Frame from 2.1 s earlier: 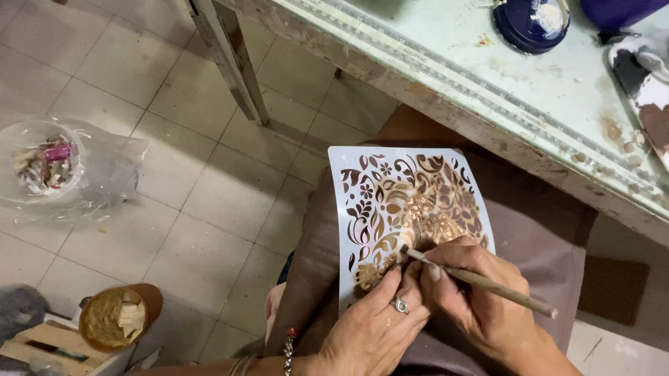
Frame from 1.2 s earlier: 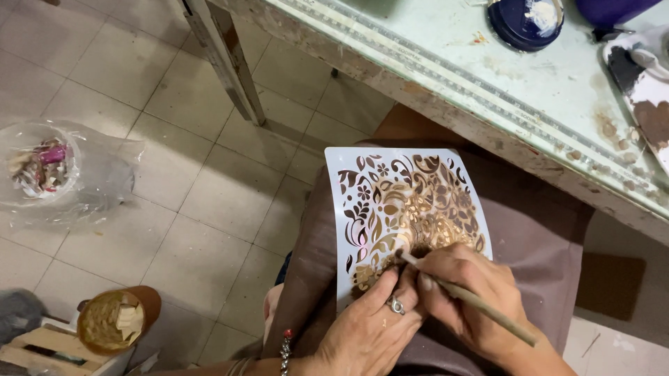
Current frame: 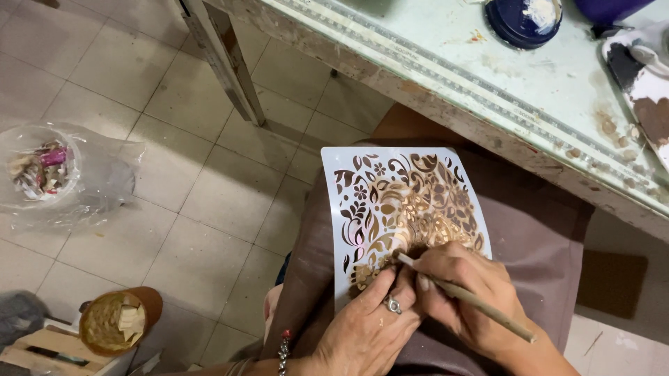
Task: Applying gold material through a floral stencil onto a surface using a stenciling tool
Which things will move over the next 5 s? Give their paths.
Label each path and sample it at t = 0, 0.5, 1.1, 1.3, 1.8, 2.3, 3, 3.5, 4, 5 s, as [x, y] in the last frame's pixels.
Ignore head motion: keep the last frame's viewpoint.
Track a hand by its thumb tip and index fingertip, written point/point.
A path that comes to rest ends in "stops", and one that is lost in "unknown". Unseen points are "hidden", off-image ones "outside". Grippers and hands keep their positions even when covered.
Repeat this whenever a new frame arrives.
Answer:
wooden-handled stencil brush: [465, 297] [481, 279] [463, 255] [471, 264] [473, 271] [462, 266] [471, 269] [479, 268] [482, 272] [479, 238]
left hand: [410, 331]/[429, 290] [413, 329]/[439, 279] [412, 327]/[429, 288] [413, 328]/[432, 287] [412, 327]/[430, 288] [413, 317]/[428, 295] [412, 321]/[429, 293] [413, 324]/[435, 294] [414, 324]/[443, 280] [414, 320]/[439, 279]
right hand: [421, 284]/[421, 268] [440, 272]/[436, 259] [426, 249]/[422, 237] [430, 256]/[426, 241] [434, 260]/[431, 252] [428, 253]/[423, 243] [432, 259]/[426, 244] [439, 262]/[433, 246] [439, 273]/[439, 267] [439, 240]/[434, 227]

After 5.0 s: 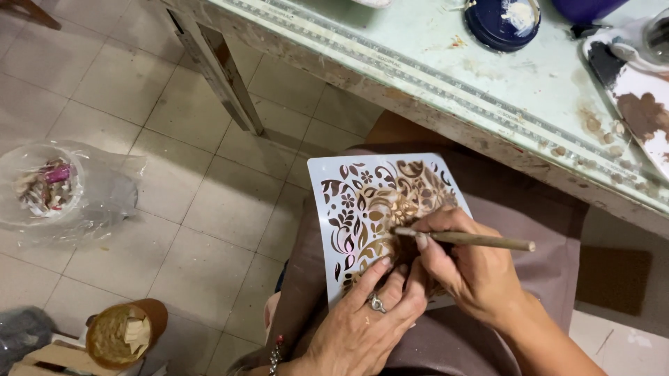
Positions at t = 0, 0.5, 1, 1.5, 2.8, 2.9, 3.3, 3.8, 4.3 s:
white floral stencil sheet: [394, 230] [397, 230] [392, 231] [393, 229] [381, 237] [380, 236] [381, 235] [396, 230] [393, 237]
wooden-handled stencil brush: [462, 238] [446, 218] [441, 220] [508, 214] [471, 217] [467, 216] [471, 223] [520, 232] [489, 255]
right hand: [422, 241]/[419, 229] [413, 227]/[413, 221] [408, 230]/[402, 223] [453, 219]/[452, 213] [438, 231]/[435, 235] [436, 228]/[428, 223] [437, 230]/[430, 229] [487, 242]/[497, 218] [462, 276]/[464, 236]

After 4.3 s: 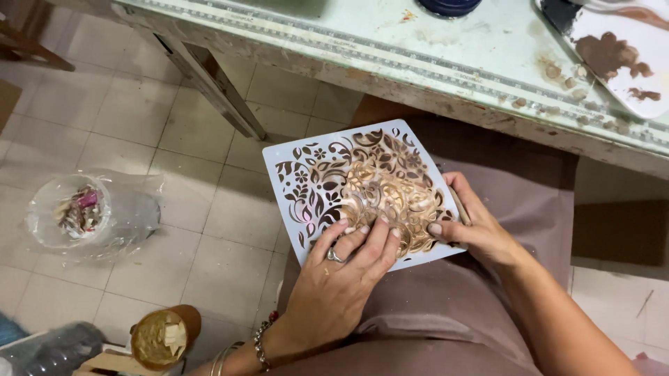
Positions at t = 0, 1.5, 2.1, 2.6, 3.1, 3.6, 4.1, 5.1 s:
white floral stencil sheet: [364, 201] [356, 202] [348, 206] stops
wooden-handled stencil brush: [459, 207] [442, 201] [440, 207] [442, 207] [502, 192] [451, 255] [441, 258] [472, 236]
left hand: [371, 270]/[396, 234] [354, 266]/[392, 241] [355, 275]/[386, 248] [353, 273]/[387, 249] [357, 273]/[392, 243] [366, 270]/[389, 245] [367, 270]/[390, 248] [363, 276]/[392, 243]
right hand: [434, 229]/[436, 194] [411, 219]/[420, 192] [408, 229]/[425, 196] [408, 229]/[428, 195] [481, 183]/[468, 170] [415, 245]/[418, 237] [407, 245]/[409, 238] [431, 233]/[432, 229]

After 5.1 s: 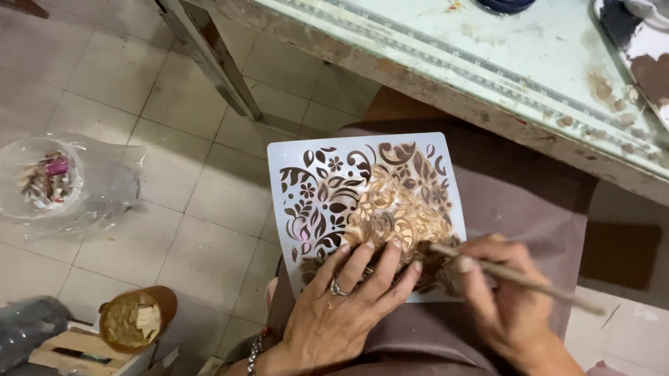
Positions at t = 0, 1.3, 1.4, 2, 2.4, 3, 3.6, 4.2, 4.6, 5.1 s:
white floral stencil sheet: [368, 217] [368, 219] [370, 218] [368, 225] [375, 222] [381, 219] [380, 218] [370, 229] [368, 217] [386, 216]
wooden-handled stencil brush: [512, 276] [534, 236] [506, 232] [466, 232] [471, 225] [473, 228] [475, 224] outside outside outside
left hand: [375, 300]/[413, 268] [372, 296]/[417, 270] [375, 294]/[418, 269] [387, 303]/[423, 278] [394, 313]/[431, 280] [400, 284]/[431, 257] [393, 295]/[419, 257] [407, 285]/[415, 260] [402, 260]/[411, 253] [418, 290]/[433, 254]
right hand: [463, 265]/[464, 260] [506, 230]/[493, 212] [478, 246]/[472, 212] [433, 254]/[439, 215] [438, 258]/[452, 212] [443, 255]/[452, 210] [447, 255]/[458, 208] outside outside outside

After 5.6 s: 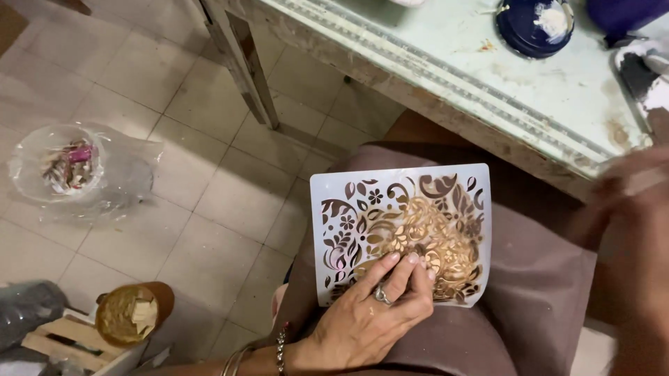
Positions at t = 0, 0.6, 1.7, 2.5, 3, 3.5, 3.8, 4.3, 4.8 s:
wooden-handled stencil brush: [643, 180] [465, 266] [458, 285] [451, 274] [442, 272] [446, 273] [456, 265] [470, 259] [464, 281]
left hand: [404, 303]/[431, 273] [401, 316]/[423, 296] [398, 317]/[429, 292] [402, 312]/[424, 294] [397, 297]/[417, 274] [403, 309]/[427, 293] [402, 311]/[424, 298] [401, 312]/[423, 299] [403, 311]/[432, 293]
right hand: [619, 182]/[618, 168] [425, 262]/[429, 245] [418, 275]/[421, 262] [416, 264]/[419, 252] [411, 262]/[415, 254] [414, 263]/[418, 252] [424, 259]/[427, 245] [430, 259]/[431, 247] [427, 275]/[429, 262]

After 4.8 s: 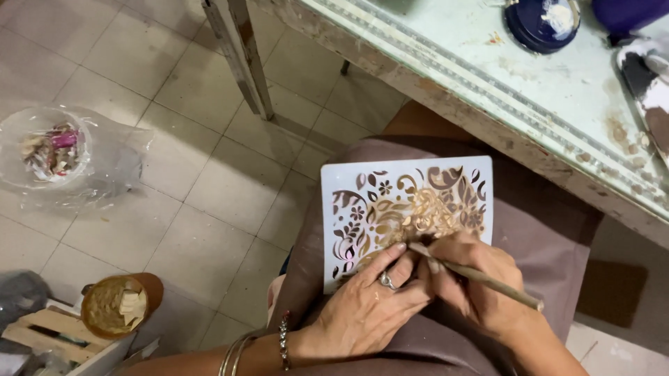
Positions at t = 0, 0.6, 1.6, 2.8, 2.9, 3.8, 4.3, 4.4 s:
wooden-handled stencil brush: [473, 275] [479, 266] [576, 279] outside outside outside outside outside
left hand: [406, 304]/[436, 287] [406, 301]/[438, 276] [417, 300]/[444, 268] [428, 278]/[436, 267] stops
right hand: [435, 268]/[437, 255] [443, 259]/[443, 249] [531, 267]/[535, 260] outside outside outside outside outside

